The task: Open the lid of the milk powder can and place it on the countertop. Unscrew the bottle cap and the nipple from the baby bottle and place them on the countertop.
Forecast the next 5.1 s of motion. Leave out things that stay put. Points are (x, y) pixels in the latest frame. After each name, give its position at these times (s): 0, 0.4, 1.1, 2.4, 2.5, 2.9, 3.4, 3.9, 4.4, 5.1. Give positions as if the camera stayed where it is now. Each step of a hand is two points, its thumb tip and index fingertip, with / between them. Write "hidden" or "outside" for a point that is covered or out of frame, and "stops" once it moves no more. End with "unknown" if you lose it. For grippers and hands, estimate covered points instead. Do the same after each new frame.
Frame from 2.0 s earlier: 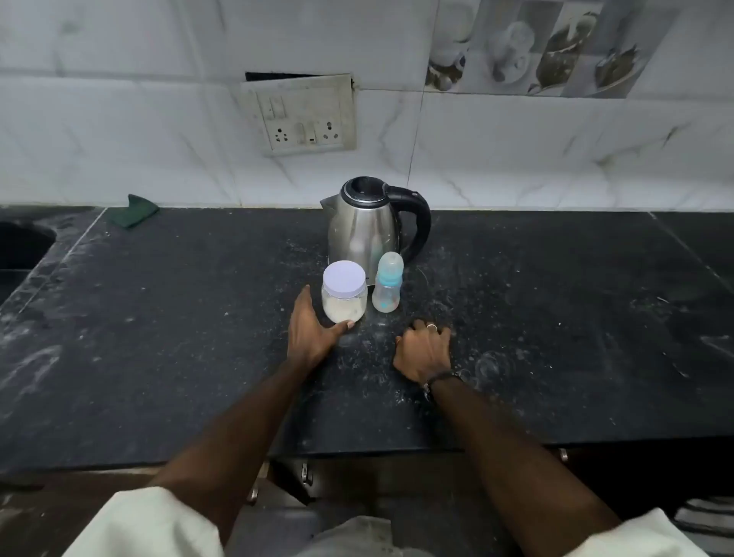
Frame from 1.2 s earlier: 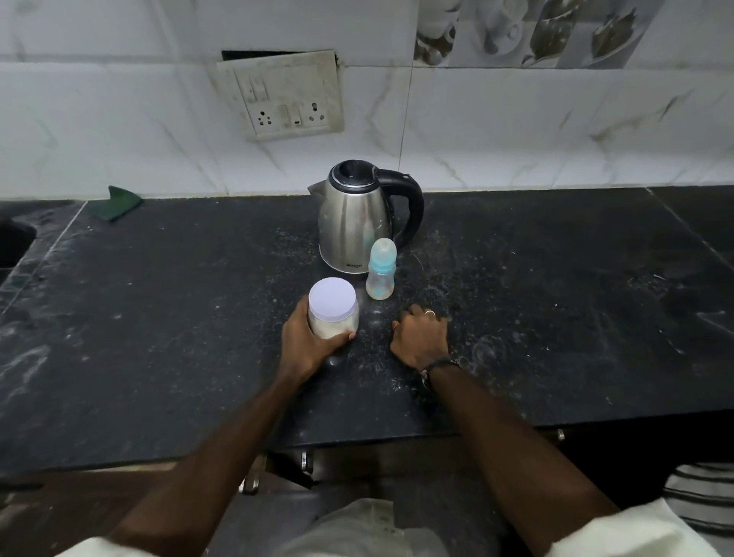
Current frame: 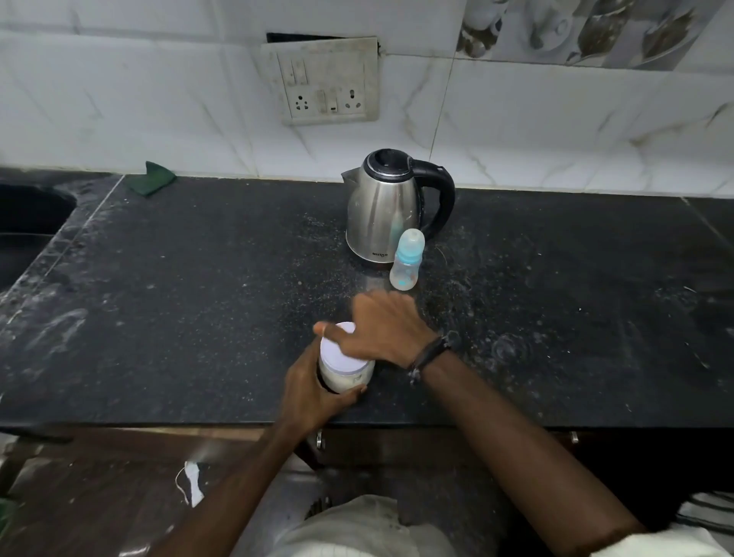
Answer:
lavender jar lid: (342, 349) (330, 345) (324, 342) (339, 344) (358, 342) (395, 374) (384, 390) (404, 402) stops
clear baby bottle: (405, 271) (405, 271) (405, 271) (405, 271) (405, 271) (405, 271) (405, 271) (405, 271) (405, 274) (435, 348)
clear bottle cap: (412, 240) (412, 240) (412, 240) (412, 240) (412, 240) (412, 240) (412, 240) (412, 240) (412, 242) (447, 320)
blue nipple ring: (408, 255) (408, 255) (408, 255) (408, 255) (408, 255) (408, 255) (408, 255) (408, 255) (407, 256) (438, 332)
left hand: (365, 388)/(339, 339) (356, 389)/(331, 340) (360, 390)/(336, 358) (358, 395)/(344, 351) (360, 393)/(341, 337) (364, 392)/(344, 334) (365, 392)/(343, 335) (366, 394)/(343, 336) (369, 393)/(341, 334) (373, 394)/(294, 312)
right hand: (319, 322)/(367, 325) (315, 360)/(341, 334) (309, 344)/(343, 324) (355, 368)/(329, 340) (369, 365)/(351, 339) (401, 397)/(411, 363) (390, 424)/(398, 385) (409, 269)/(440, 237) (399, 258)/(417, 239) (432, 337)/(451, 314)

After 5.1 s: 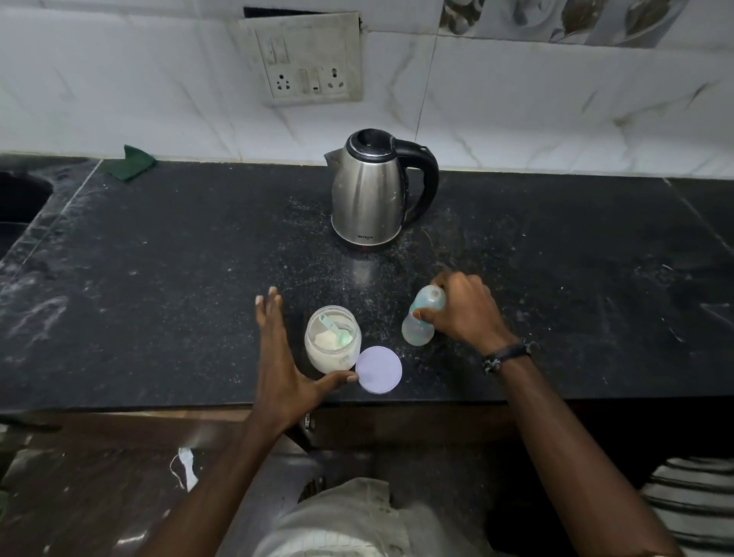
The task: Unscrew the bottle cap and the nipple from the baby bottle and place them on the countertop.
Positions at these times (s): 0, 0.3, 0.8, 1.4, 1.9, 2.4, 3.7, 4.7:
clear bottle cap: (430, 299) (436, 311) (435, 314) (429, 310) (481, 286) (485, 307) stops
blue nipple ring: (421, 311) (426, 323) (428, 326) (431, 324) (434, 322) (434, 322) (430, 321) (427, 320)
left hand: (356, 371)/(276, 293) (428, 392)/(376, 287) (444, 347)/(429, 315) (440, 344)/(421, 326) (442, 346)/(430, 317) (443, 346)/(430, 314) (440, 347)/(427, 335) (440, 348)/(422, 337)
right hand: (415, 316)/(434, 293) (420, 329)/(440, 304) (421, 329)/(441, 305) (414, 307)/(440, 307) (472, 289)/(477, 264) (475, 321)/(499, 285) (423, 330)/(439, 316) (410, 320)/(436, 302)

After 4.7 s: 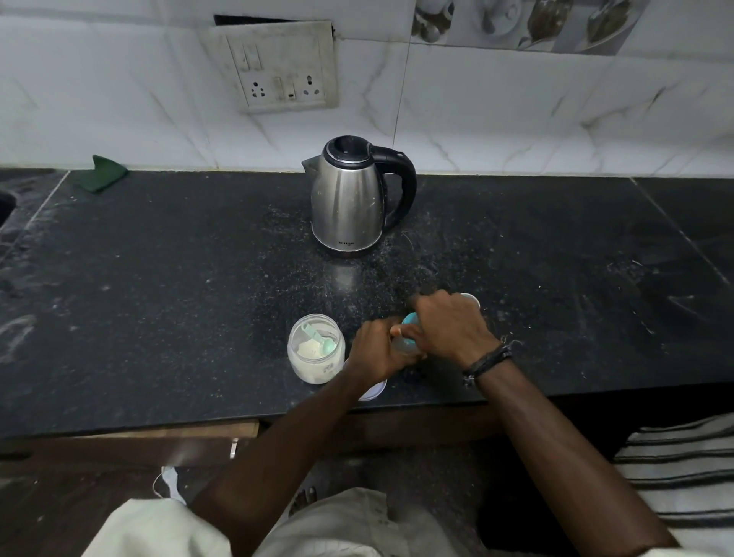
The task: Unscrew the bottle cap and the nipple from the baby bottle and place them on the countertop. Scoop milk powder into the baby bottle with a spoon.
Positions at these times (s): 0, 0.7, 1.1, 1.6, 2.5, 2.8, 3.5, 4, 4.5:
clear jar of milk powder: (315, 349) (315, 349) (315, 349) (315, 349) (315, 349) (315, 349) (310, 357) (305, 355) (302, 357)
blue nipple ring: (409, 325) (466, 332) (459, 343) stops
left hand: (424, 351)/(405, 341) (424, 354)/(412, 329) (426, 355)/(412, 331) (430, 357)/(413, 326) (438, 357)/(382, 275) (385, 324)/(302, 252) (342, 373)/(301, 311) (339, 369)/(295, 314) (338, 372)/(295, 317)
right hand: (393, 325)/(418, 306) (458, 348)/(461, 311) (457, 362)/(459, 341) (466, 364)/(460, 332) (442, 272)/(448, 270) (355, 293)/(349, 294) (295, 322)/(302, 322) (316, 328)/(315, 316) (326, 338)/(323, 336)

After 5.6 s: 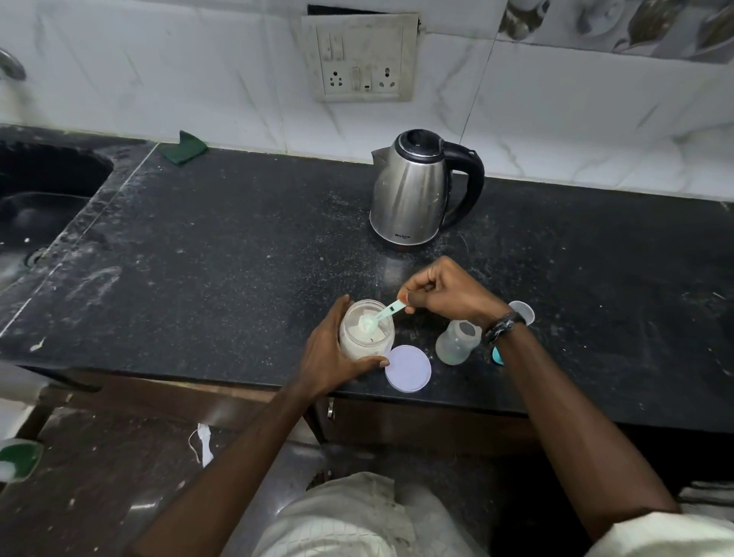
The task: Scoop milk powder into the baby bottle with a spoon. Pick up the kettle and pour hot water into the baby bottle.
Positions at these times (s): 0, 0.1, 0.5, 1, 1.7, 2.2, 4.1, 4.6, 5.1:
mint green scoop: (382, 315) (388, 311) (464, 291) (492, 313) (465, 323) hidden (402, 293) (369, 337) (365, 326)
left hand: (390, 360)/(345, 296) (392, 364)/(344, 292) (444, 343)/(384, 248) (484, 357)/(446, 281) (475, 354)/(450, 294) (476, 354)/(448, 294) (475, 352)/(457, 321) unknown
right hand: (404, 298)/(398, 303) (415, 295)/(409, 299) (496, 276)/(486, 281) (524, 298)/(520, 308) (479, 311)/(481, 310) (479, 329)/(482, 329) (427, 270)/(433, 287) (373, 314)/(377, 310) (375, 247)/(398, 272)

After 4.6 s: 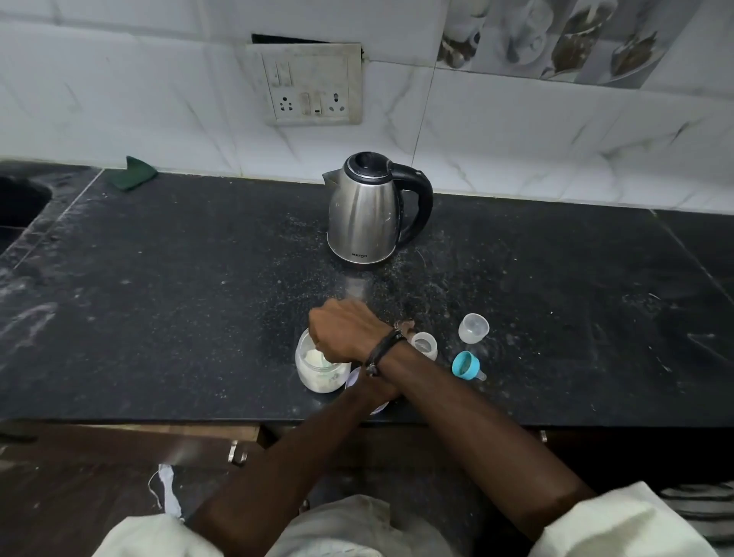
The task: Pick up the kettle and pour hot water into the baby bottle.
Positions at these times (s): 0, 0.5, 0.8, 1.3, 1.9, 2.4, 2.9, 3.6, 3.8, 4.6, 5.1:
steel electric kettle: (366, 209) (366, 209) (366, 209) (367, 210) (367, 212) (382, 234) (427, 251) (469, 261) (466, 266) (464, 274) (464, 277)
right hand: (328, 337)/(330, 333) (325, 270)/(350, 293) (387, 200)/(383, 229) (410, 154)/(409, 185) (412, 159)/(409, 199) (438, 193)/(432, 218) (500, 197)/(488, 213) (526, 187)/(519, 202) (516, 192)/(505, 205) (495, 201)/(487, 218) (488, 205)/(489, 223)

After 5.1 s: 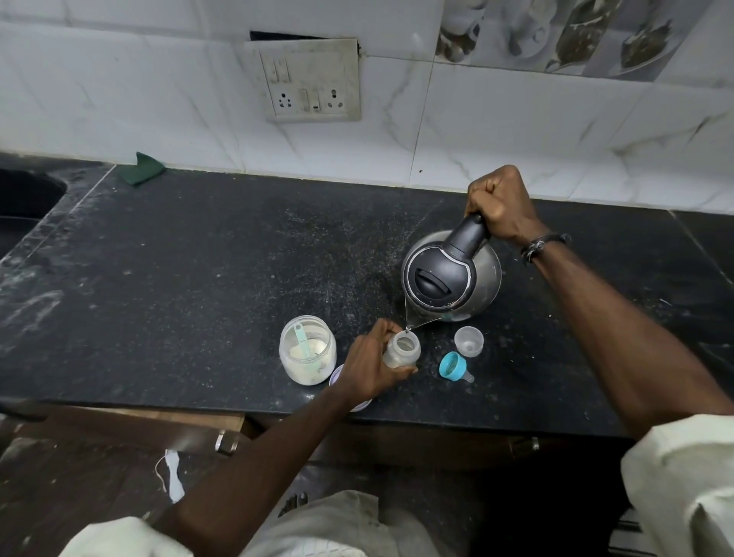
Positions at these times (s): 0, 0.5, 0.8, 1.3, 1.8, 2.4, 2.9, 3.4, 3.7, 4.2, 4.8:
steel electric kettle: (450, 276) (451, 278) (451, 280) (450, 281) (451, 281) (450, 283) (451, 280) (452, 275) (437, 247) (385, 208) (375, 213)
right hand: (472, 202)/(474, 220) (470, 209)/(473, 225) (466, 211)/(473, 226) (463, 213)/(474, 228) (465, 213)/(478, 226) (465, 215)/(478, 228) (471, 211)/(480, 227) (485, 198)/(476, 212) (490, 172)/(486, 187) (451, 160)/(448, 176) (434, 171)/(432, 185)

